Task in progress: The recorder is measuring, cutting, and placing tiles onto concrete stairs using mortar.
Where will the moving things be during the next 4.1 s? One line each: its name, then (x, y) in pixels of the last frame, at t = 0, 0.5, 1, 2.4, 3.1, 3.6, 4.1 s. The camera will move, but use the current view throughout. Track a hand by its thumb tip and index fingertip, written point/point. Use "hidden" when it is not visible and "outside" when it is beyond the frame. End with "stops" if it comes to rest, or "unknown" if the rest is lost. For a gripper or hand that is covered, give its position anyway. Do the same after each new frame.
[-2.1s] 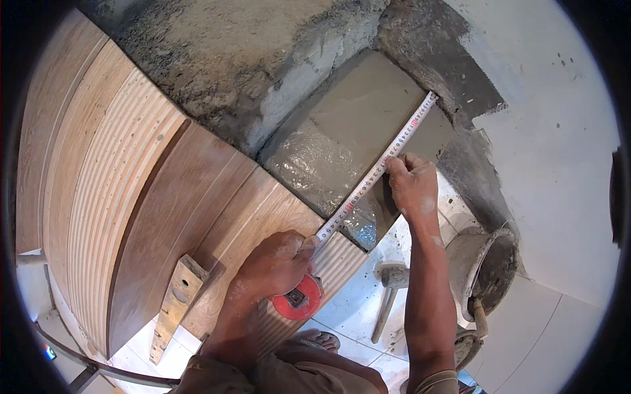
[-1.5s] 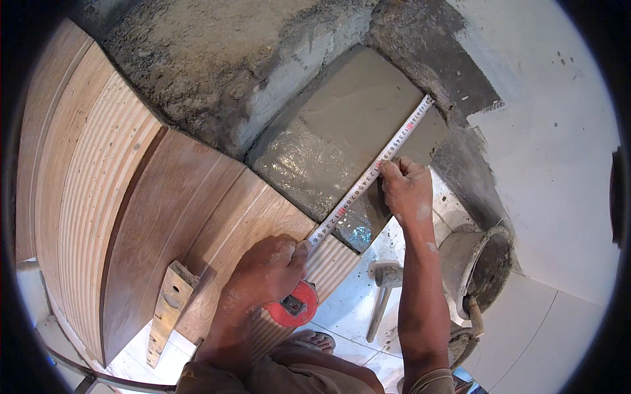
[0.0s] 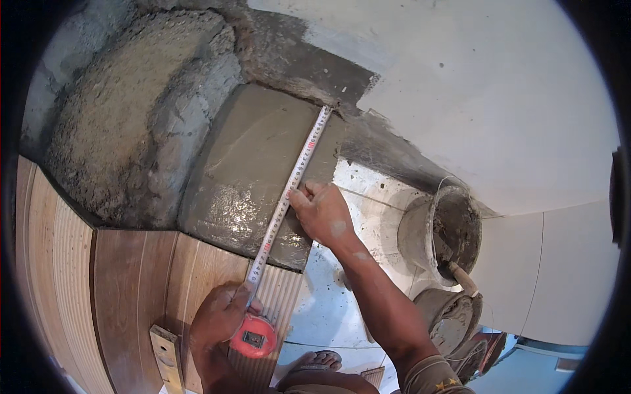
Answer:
red tape measure: (253, 336) (294, 355) (353, 376) (252, 304) stops
rubber mallet with wooden handle: (348, 283) (348, 283) (348, 283) (362, 294) stops
left hand: (245, 288)/(250, 305) (308, 316)/(315, 332) (381, 349)/(376, 362) (242, 266)/(245, 276) (252, 264)/(258, 274) stops
right hand: (294, 192)/(304, 202) (409, 247)/(400, 260) (413, 348)/(407, 352) (367, 334)/(366, 337) (363, 327)/(362, 331) (360, 319)/(359, 325) (355, 317)/(355, 322)

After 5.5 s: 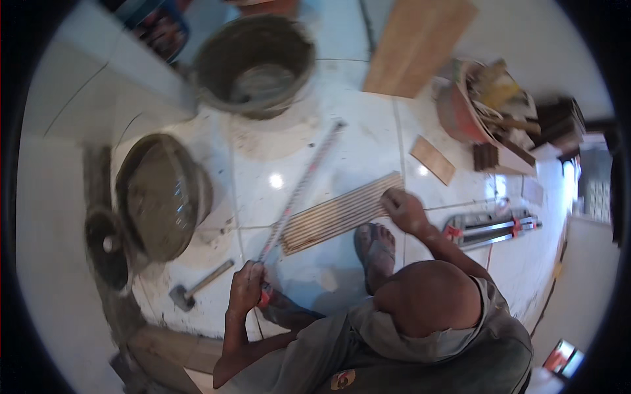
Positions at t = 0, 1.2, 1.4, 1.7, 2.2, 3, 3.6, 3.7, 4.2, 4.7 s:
red tape measure: (263, 294) (266, 286) (270, 285) (272, 284) (270, 284) (268, 286) (262, 283) (264, 277) (254, 263) (257, 261)
left hand: (260, 265)/(264, 274) (285, 257)/(278, 273) (287, 256)/(278, 270) (286, 255)/(278, 265) (284, 258)/(282, 270) (283, 255)/(265, 268) (278, 252)/(261, 265) (279, 247)/(262, 260) (266, 231)/(249, 247) (271, 229)/(250, 245)
right hand: (386, 201)/(389, 199) (378, 216)/(374, 207) (377, 222)/(373, 209) (373, 225)/(371, 212) (377, 226)/(375, 215) (371, 229)/(368, 220) (367, 224)/(365, 214) (368, 218)/(367, 208) (357, 200)/(357, 195) (357, 201)/(357, 197)

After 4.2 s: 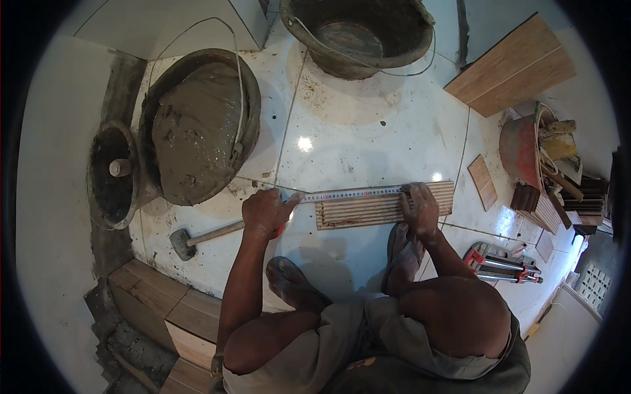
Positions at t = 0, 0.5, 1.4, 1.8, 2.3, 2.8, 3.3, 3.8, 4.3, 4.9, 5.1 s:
red tape measure: (278, 229) (279, 225) (288, 226) (289, 225) (288, 227) (288, 239) (288, 264) (286, 264) (293, 261) (299, 256) (299, 256)
left hand: (302, 198)/(276, 209) (309, 197)/(278, 207) (308, 197)/(278, 207) (309, 196)/(279, 207) (309, 197)/(280, 206) (310, 210)/(280, 216) (314, 230)/(285, 237) stops
right hand: (405, 195)/(407, 190) (405, 196)/(407, 191) (400, 202)/(404, 199) (402, 200)/(404, 193) (403, 197)/(405, 194) (403, 217)/(408, 216) (404, 229)/(407, 227) (402, 229)/(406, 226) (403, 230)/(405, 224) (400, 233)/(400, 227) (400, 231)/(399, 226)

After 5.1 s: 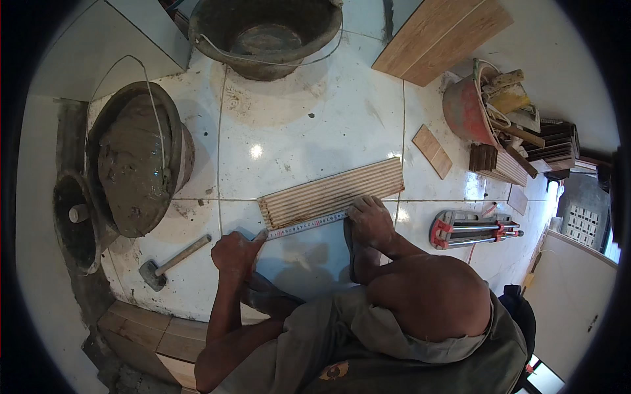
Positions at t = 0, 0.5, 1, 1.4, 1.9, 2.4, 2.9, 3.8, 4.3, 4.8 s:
red tape measure: (252, 264) (231, 289) (236, 270) (218, 253) (218, 253) (218, 253) (218, 253) (218, 253) (218, 253) (224, 252)
ribbed wood-look tile strip: (332, 194) (332, 194) (332, 194) (332, 194) (314, 189) (278, 187) (301, 182) (313, 155) (301, 182) (289, 192)
manual tile cutter with red fittings: (475, 230) (475, 230) (474, 231) (467, 224) (429, 200) (392, 166) (390, 149) (398, 143) stops
left hand: (266, 236)/(239, 248) (244, 262)/(237, 268) (239, 245)/(223, 235) (282, 231)/(260, 198) (284, 238)/(266, 200) (264, 256)/(226, 227) (281, 239)/(250, 204) (284, 204)/(261, 169) (273, 230)/(249, 195) (245, 253)/(214, 236)
right hand: (354, 218)/(353, 213) (409, 229)/(421, 211) (460, 244)/(467, 221) (450, 235)/(458, 210) (414, 206)/(429, 175) (365, 135)/(391, 103) (379, 122)/(397, 115) (361, 194)/(367, 189) (355, 190)/(363, 189) (337, 202)/(344, 196)

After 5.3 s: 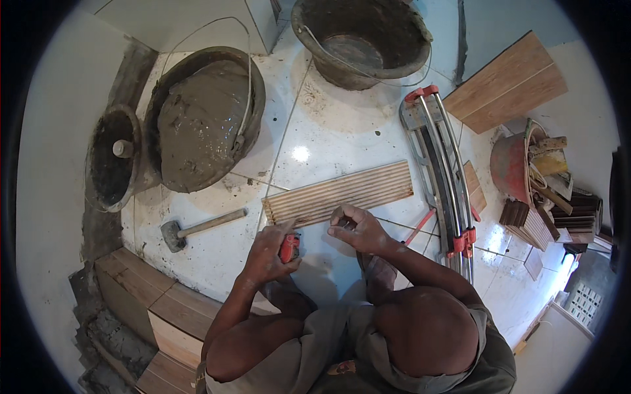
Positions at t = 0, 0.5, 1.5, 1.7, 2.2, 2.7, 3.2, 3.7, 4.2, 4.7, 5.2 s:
red tape measure: (289, 247) (271, 231) (254, 232) (257, 231) (248, 232) (244, 229) stops
left hand: (296, 262)/(290, 218) (280, 242)/(271, 223) (255, 209)/(249, 208) (260, 206)/(254, 207) (259, 204)/(251, 211) (259, 202)/(251, 210) (259, 203)/(250, 212) (260, 204)/(252, 209) stops
right hand: (327, 237)/(330, 228) (372, 192)/(372, 191) (386, 178)/(385, 172) (389, 177)/(388, 172) stops

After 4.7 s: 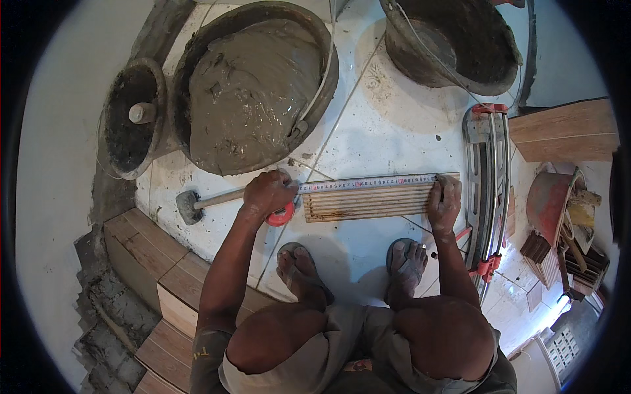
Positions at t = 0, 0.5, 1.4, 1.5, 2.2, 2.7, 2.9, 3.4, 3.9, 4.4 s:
red tape measure: (280, 213) (278, 212) (277, 213) (277, 213) (282, 250) (281, 253) (287, 251) stops
left hand: (294, 187)/(285, 188) (291, 188)/(284, 186) (291, 185)/(282, 187) (292, 185)/(282, 188) (299, 226)/(288, 230) (296, 229)/(286, 231) (302, 226)/(291, 230) (300, 224)/(289, 228) (301, 222)/(290, 227) (301, 220)/(291, 224)
right hand: (439, 184)/(440, 176) (437, 186)/(437, 180) (435, 186)/(434, 182) (435, 187)/(434, 182) (432, 220)/(436, 218) stops

